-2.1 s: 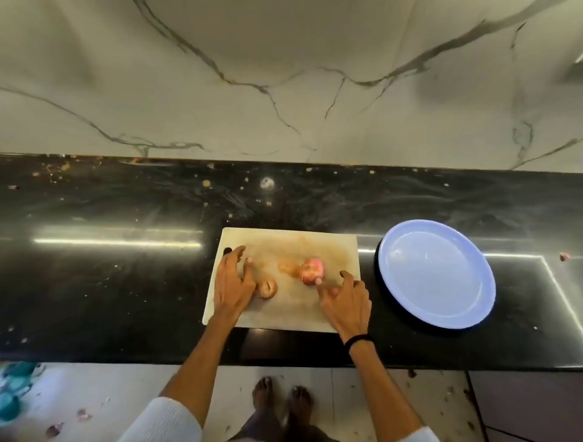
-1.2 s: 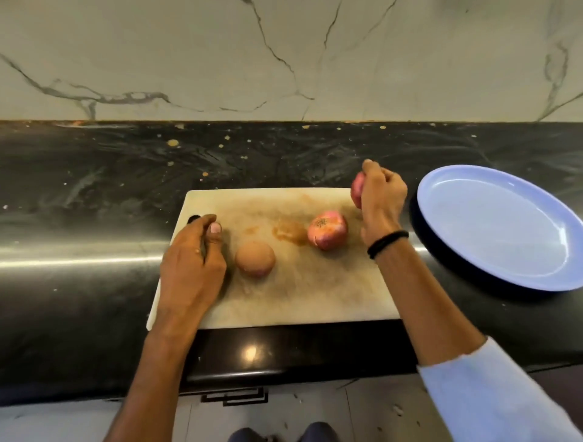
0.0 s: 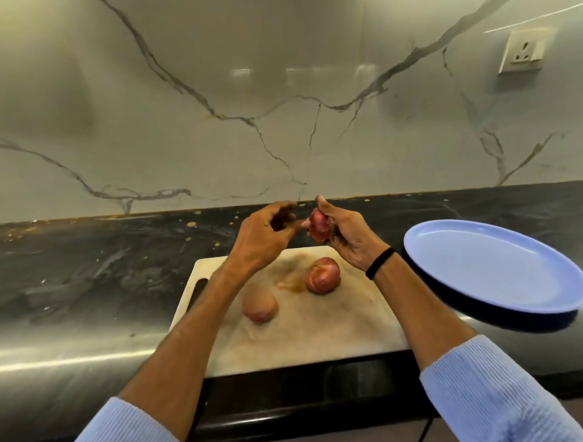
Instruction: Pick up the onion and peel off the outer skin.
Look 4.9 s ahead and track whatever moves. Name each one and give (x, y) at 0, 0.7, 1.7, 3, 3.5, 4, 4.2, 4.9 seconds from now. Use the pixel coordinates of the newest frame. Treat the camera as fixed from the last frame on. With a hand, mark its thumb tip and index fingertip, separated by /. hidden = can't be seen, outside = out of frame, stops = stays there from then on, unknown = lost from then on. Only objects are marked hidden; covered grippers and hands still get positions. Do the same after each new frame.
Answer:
small red onion: (320, 225) (264, 218) (259, 209) (274, 209) (275, 213) (268, 206) (272, 208) (264, 219)
red onion: (322, 275) (319, 278) (258, 265) stops
left hand: (309, 225)/(297, 203) (264, 215)/(256, 200) (253, 209)/(251, 197) (284, 220)/(271, 190) (280, 230)/(275, 200) (274, 218)/(267, 185) (279, 224)/(273, 186) (269, 203)/(265, 211)
right hand: (317, 200)/(312, 212) (308, 279)/(304, 268) (279, 240)/(279, 230) (292, 206)/(291, 208) (295, 206)/(291, 211) (289, 194)/(284, 218) (293, 192)/(283, 221) (281, 208)/(274, 226)

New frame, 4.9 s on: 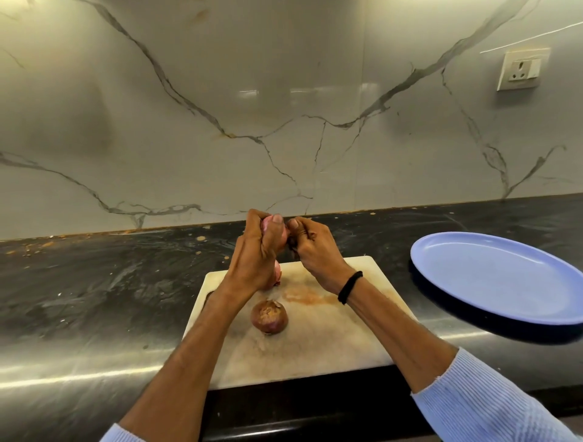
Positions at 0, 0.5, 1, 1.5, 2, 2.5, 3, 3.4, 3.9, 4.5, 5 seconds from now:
small red onion: (274, 231) (272, 237) (263, 230) (262, 229) (270, 237) (274, 242) (283, 237) (283, 233) (279, 234) (274, 234) (276, 237)
left hand: (280, 216)/(275, 224) (261, 211)/(278, 235) (251, 205)/(282, 232) (247, 204)/(277, 229) (261, 209)/(281, 233) (267, 210)/(282, 237) (275, 213)/(274, 224) (286, 218)/(275, 221) (269, 211)/(270, 223) (266, 212)/(283, 236) (270, 214)/(290, 246)
right hand: (291, 221)/(284, 238) (287, 225)/(286, 240) (298, 216)/(294, 228) (290, 230)/(286, 217) (280, 227)/(285, 226) (285, 224)/(293, 237) (295, 214)/(296, 237) (296, 218)/(295, 231) (295, 216)/(302, 240) (292, 220)/(296, 240) (298, 226)/(303, 247)

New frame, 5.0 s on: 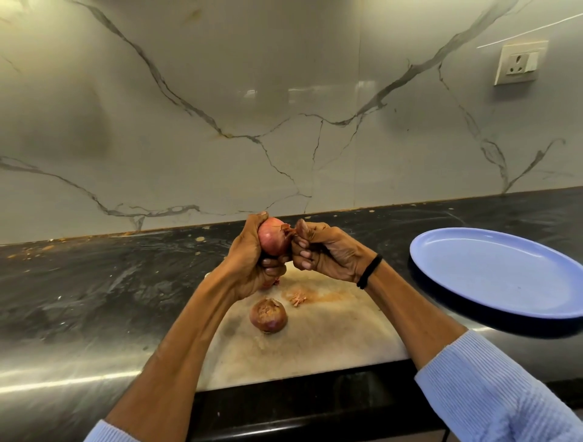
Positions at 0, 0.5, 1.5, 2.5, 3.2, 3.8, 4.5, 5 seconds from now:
small red onion: (274, 236) (266, 229) (272, 237) (273, 232) (262, 223) (267, 232) (269, 231) (279, 222)
left hand: (268, 213)/(289, 245) (250, 207)/(275, 223) (263, 208)/(288, 246) (260, 211)/(281, 230) (242, 201)/(261, 224) (259, 208)/(271, 229) (246, 209)/(255, 238) (251, 206)/(266, 220)
right hand: (296, 224)/(301, 245) (288, 224)/(288, 221) (289, 230)/(295, 231) (289, 230)/(297, 232) (289, 233)/(287, 243) (287, 222)/(288, 219) (282, 223)/(291, 230) (296, 217)/(301, 223)

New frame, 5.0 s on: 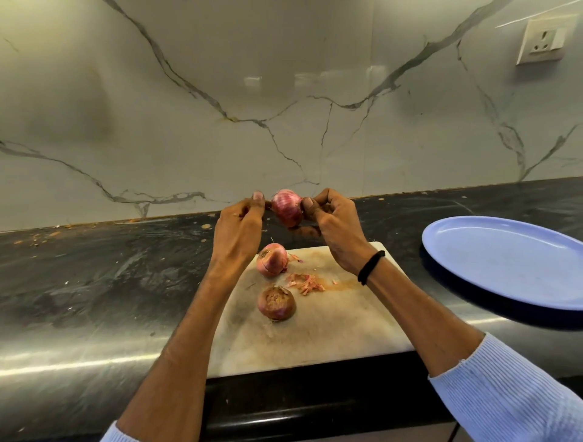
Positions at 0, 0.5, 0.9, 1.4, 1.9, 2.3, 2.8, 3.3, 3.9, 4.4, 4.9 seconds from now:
small red onion: (288, 208) (295, 207) (301, 205) (292, 205) (294, 210) (295, 211) (286, 198) (283, 203) stops
left hand: (259, 190)/(274, 206) (265, 187)/(281, 209) (299, 217)/(289, 188) (296, 222)/(280, 197) (286, 226)/(283, 190) (296, 229)/(286, 192) (289, 212)/(284, 188) (283, 205)/(290, 195) (278, 203)/(285, 194) stops
right hand: (306, 203)/(310, 209) (313, 195)/(311, 202) (318, 191)/(315, 198) (305, 190)/(295, 200) (307, 200)/(297, 199) (312, 199)/(304, 197) (309, 201)/(307, 184) (294, 212)/(295, 192) (289, 221)/(299, 188) (288, 215)/(298, 192) (291, 214)/(299, 197)

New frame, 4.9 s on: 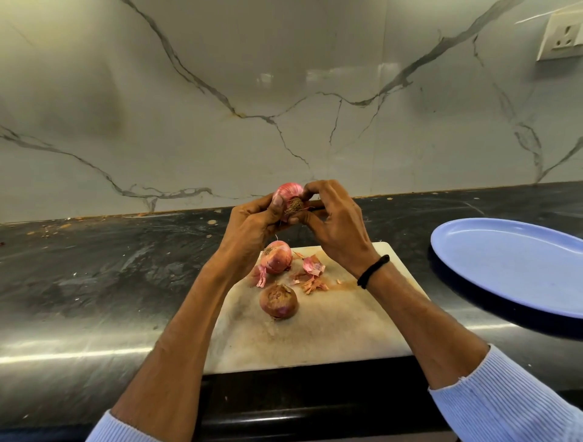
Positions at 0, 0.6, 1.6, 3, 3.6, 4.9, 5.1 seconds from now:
small red onion: (290, 200) (285, 198) (274, 197) (293, 211) (299, 205) (297, 212) (294, 213)
left hand: (280, 199)/(290, 192) (271, 193)/(287, 193) (251, 194)/(272, 196) (272, 200)/(276, 196) (271, 206)/(264, 186) (288, 209)/(282, 200) (285, 209)/(286, 202)
right hand: (295, 212)/(305, 194) (308, 202)/(306, 181) (323, 202)/(320, 199) (282, 231)/(297, 190) (291, 223)/(302, 185) (290, 228)/(300, 192) (287, 229)/(298, 192)

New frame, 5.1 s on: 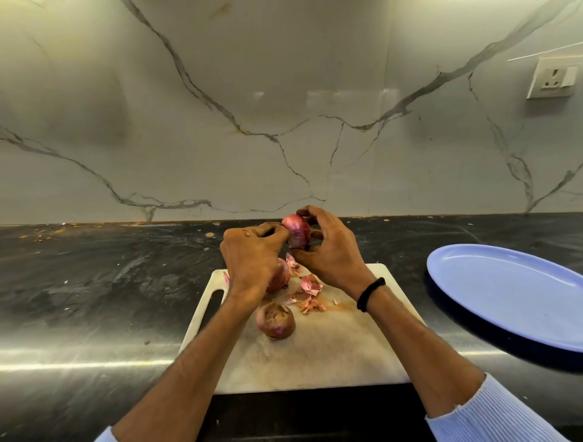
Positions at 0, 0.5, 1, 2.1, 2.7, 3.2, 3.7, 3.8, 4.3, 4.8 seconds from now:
small red onion: (295, 231) (298, 228) (302, 231) (314, 221) (314, 219) (295, 222) (293, 225) (292, 225) (295, 225) (305, 232)
left hand: (286, 228)/(287, 221) (276, 226)/(274, 225) (292, 230)/(285, 219) (264, 218)/(275, 220) (283, 228)/(280, 202) (304, 232)/(294, 198) (284, 224)/(290, 206) (282, 222)/(288, 205) (307, 234)/(295, 203) (322, 252)/(310, 213)
right hand: (287, 247)/(300, 211) (289, 248)/(304, 211) (289, 246)/(309, 216) (298, 235)/(325, 210) (302, 236)/(323, 203) (288, 241)/(304, 204) (287, 247)/(300, 210) (288, 244)/(300, 210) (308, 217)/(308, 213) (324, 209)/(322, 218)

